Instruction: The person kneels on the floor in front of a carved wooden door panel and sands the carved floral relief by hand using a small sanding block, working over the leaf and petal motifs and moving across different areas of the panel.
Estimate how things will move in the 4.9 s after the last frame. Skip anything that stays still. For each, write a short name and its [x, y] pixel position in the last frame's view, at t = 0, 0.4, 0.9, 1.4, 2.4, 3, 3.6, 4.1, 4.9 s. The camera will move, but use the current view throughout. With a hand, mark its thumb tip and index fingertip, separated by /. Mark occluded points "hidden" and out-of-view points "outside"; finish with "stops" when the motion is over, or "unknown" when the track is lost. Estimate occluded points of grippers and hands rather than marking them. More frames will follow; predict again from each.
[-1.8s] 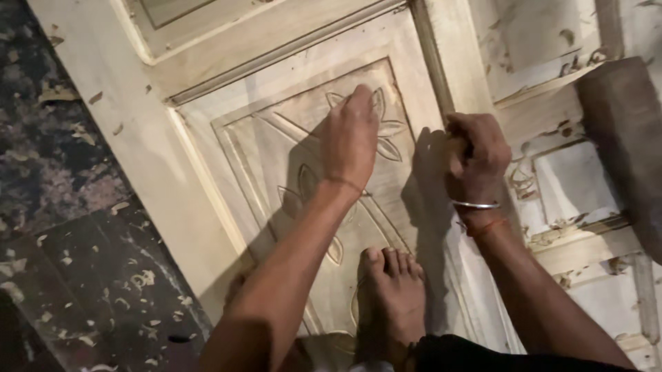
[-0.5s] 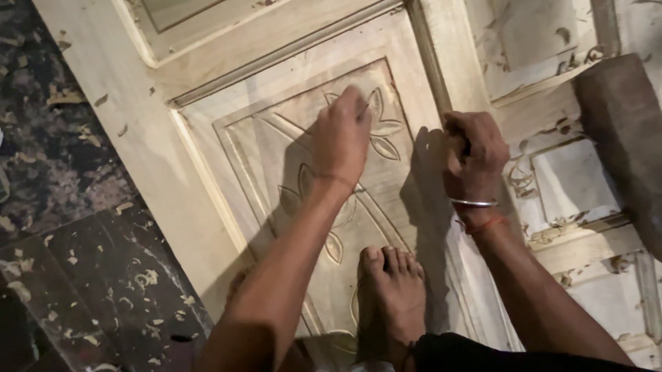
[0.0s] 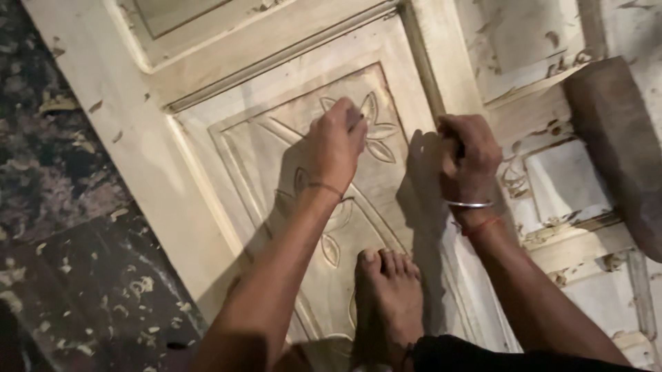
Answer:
small folded dark sandpaper: [355, 118] [359, 115] [358, 111] [359, 104] [358, 107] [359, 104] [360, 104] [355, 119] [356, 104]
left hand: [367, 117]/[358, 116] [376, 112]/[363, 111] [368, 110]/[361, 113] [369, 105]/[361, 104] [368, 105]/[360, 107] [373, 105]/[360, 104] [370, 111]/[358, 104] stops

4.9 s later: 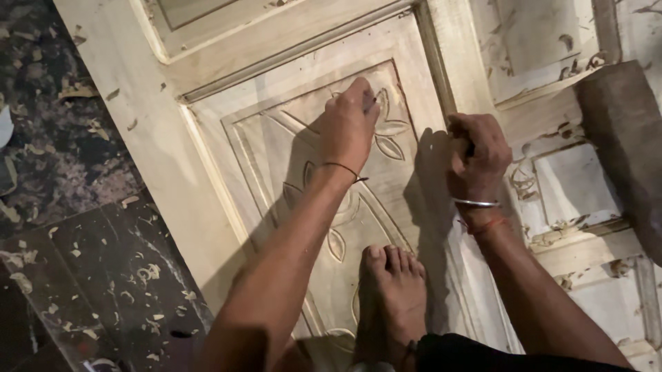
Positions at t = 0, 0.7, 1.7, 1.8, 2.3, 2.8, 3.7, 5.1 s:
small folded dark sandpaper: [368, 102] [361, 115] [379, 136] [379, 138] [386, 130] [395, 113] [384, 97] [391, 116]
left hand: [379, 109]/[368, 102] [365, 129]/[352, 113] [383, 132]/[369, 137] [384, 130]/[368, 138] [379, 137]/[374, 133] [394, 122]/[390, 104] [394, 110]/[378, 109] [399, 115]/[388, 117]

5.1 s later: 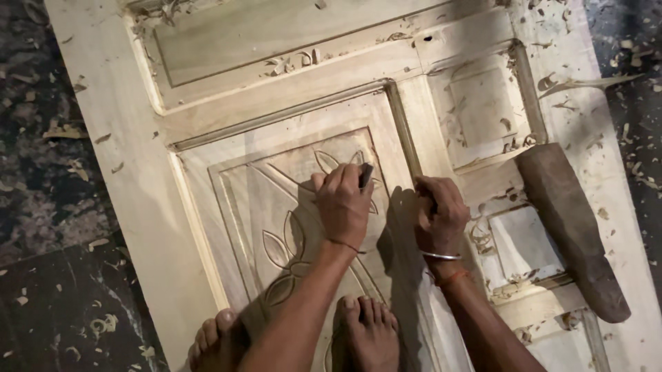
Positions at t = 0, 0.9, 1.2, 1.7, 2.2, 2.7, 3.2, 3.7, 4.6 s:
small folded dark sandpaper: [366, 175] [362, 167] [358, 167] [355, 157] [354, 190] [401, 198] [385, 177] [401, 180] [391, 174]
left hand: [374, 174]/[363, 176] [368, 167]/[357, 165] [364, 169]/[353, 170] [363, 162]/[351, 172] [365, 182]/[356, 182] [371, 232]/[379, 201] [335, 189]/[335, 169] [344, 194]/[345, 174] [337, 185]/[340, 168]
right hand: [428, 197]/[420, 180] [428, 195]/[420, 181] [427, 197]/[418, 183] [427, 199]/[418, 183] [421, 200]/[416, 182] [391, 197]/[387, 191] [372, 170]/[382, 177] [386, 173]/[394, 173] [382, 171]/[387, 170]

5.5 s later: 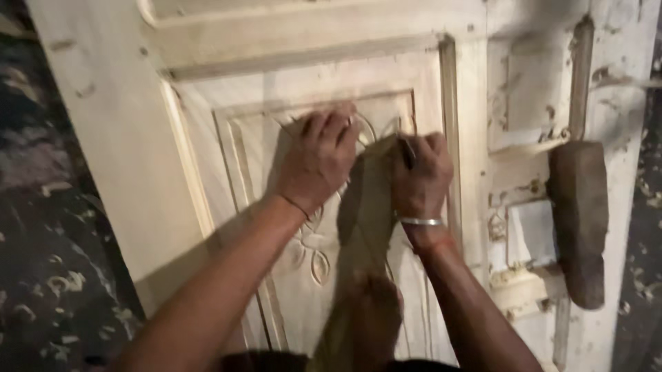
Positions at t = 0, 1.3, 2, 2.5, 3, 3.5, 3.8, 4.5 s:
small folded dark sandpaper: [408, 151] [404, 160] [398, 164] [394, 167] [383, 172] [386, 170] [385, 169] [398, 154]
left hand: [351, 141]/[356, 124] [350, 147]/[353, 128] [342, 151]/[346, 135] [341, 150]/[345, 134] [340, 146]/[342, 134] [342, 145]/[346, 130] stops
right hand: [398, 137]/[403, 130] [399, 156]/[396, 149] [390, 165]/[389, 152] [389, 158]/[391, 150] [375, 166]/[380, 154] [380, 160]/[381, 148] [379, 168]/[376, 153] [387, 149]/[391, 142]

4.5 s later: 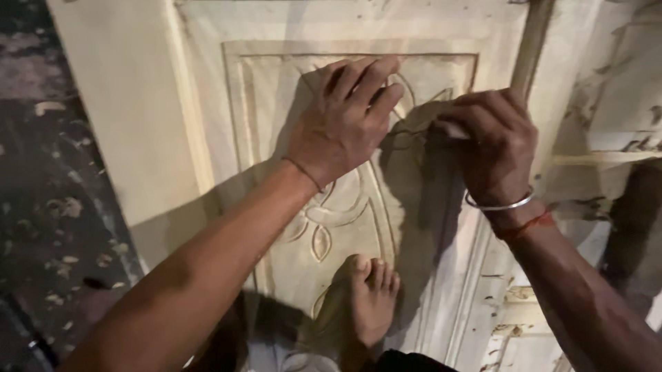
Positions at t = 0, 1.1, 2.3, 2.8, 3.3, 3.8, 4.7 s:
small folded dark sandpaper: [448, 129] [433, 142] [453, 127] [443, 130] [447, 127] [438, 129] [448, 103]
right hand: [436, 121]/[442, 113] [433, 132]/[436, 124] [428, 120]/[437, 111] [423, 123]/[425, 113] [424, 117]/[432, 111] [423, 121]/[425, 113] [441, 96]/[445, 95]

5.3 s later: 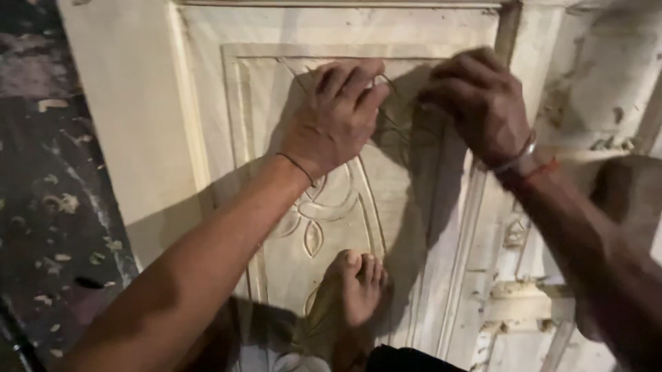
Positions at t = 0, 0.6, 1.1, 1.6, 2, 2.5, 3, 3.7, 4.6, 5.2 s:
small folded dark sandpaper: [434, 109] [420, 120] [420, 121] [418, 127] [419, 122] [423, 117] [428, 110] [422, 113] [426, 105] [416, 123]
right hand: [427, 101]/[429, 91] [419, 114]/[418, 100] [416, 112]/[411, 104] [419, 122]/[413, 107] [428, 122]/[416, 111] [424, 107]/[417, 101] [420, 100]/[422, 91] [417, 99]/[414, 97] [421, 109]/[416, 96] [422, 115]/[407, 101]

